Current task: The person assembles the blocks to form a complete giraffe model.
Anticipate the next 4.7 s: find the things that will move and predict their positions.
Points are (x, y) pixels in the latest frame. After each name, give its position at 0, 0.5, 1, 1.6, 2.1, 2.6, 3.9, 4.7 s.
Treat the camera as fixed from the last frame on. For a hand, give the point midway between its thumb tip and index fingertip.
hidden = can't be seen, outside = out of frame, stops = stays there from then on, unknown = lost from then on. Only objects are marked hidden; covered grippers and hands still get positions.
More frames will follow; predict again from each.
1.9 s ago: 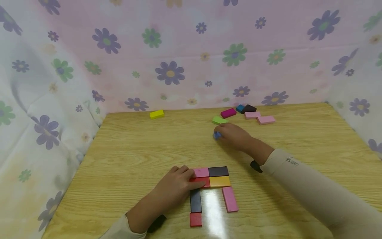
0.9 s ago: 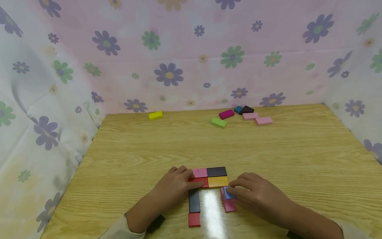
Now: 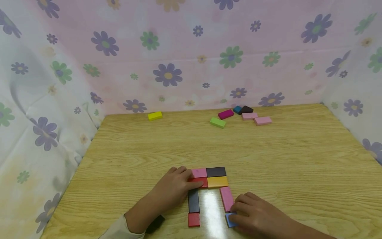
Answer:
lime green block: (218, 122) (218, 122) (218, 122) (216, 121) (215, 121) (216, 128) (231, 163) (230, 166)
right hand: (233, 225) (232, 223) (229, 162) (222, 130) (222, 127) (220, 130) (233, 164) (233, 168)

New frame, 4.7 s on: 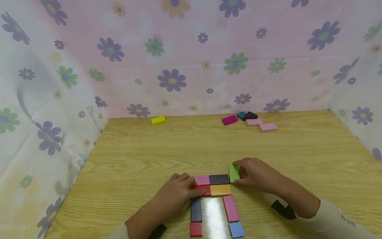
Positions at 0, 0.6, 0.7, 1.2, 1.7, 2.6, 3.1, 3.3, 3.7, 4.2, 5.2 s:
light pink block: (268, 127) (268, 127) (268, 127) (266, 127) (266, 128) (243, 144) (234, 155) stops
right hand: (237, 176) (241, 159) (247, 148) (268, 125) (266, 128) (245, 146) (236, 158) (237, 158) (237, 156) (251, 133) (255, 126)

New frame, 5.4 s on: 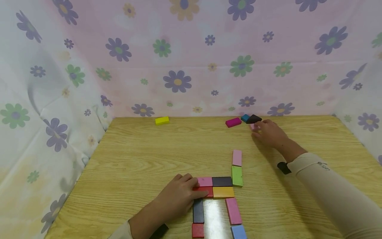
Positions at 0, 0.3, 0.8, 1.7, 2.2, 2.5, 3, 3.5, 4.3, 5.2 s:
light pink block: (254, 126) (253, 129) (249, 131) (238, 143) stops
magenta block: (233, 122) (233, 122) (233, 122) (233, 122) (233, 122) (233, 122) (232, 123) (231, 124) (235, 122) (238, 129)
right hand: (258, 130) (258, 133) (254, 137) (239, 144) (240, 143) (241, 132) (238, 124) (236, 126) (237, 124) (242, 127)

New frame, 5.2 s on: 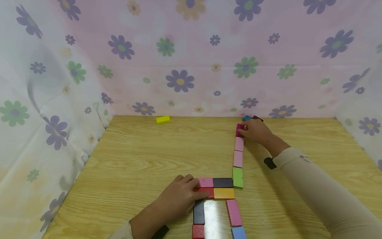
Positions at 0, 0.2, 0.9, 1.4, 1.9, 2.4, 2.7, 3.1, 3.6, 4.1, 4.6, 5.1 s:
right hand: (243, 129) (243, 130) (250, 120) (249, 119) (249, 120) (247, 121) (247, 123) (247, 123) (256, 121) (256, 122) (256, 123) (257, 126)

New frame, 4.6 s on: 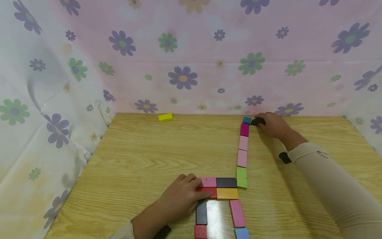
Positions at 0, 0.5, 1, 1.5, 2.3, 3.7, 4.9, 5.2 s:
bright yellow block: (165, 117) (165, 117) (165, 117) (165, 117) (165, 117) (171, 120) (174, 158) (175, 167)
left hand: (211, 198) (211, 198) (210, 197) (210, 197) (192, 139) (172, 125) (177, 163) (178, 172)
right hand: (261, 121) (263, 125) (244, 172) (234, 203) stops

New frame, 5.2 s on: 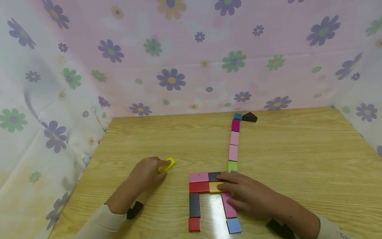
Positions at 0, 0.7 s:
bright yellow block: (167, 165) (179, 182)
left hand: (171, 169) (183, 187)

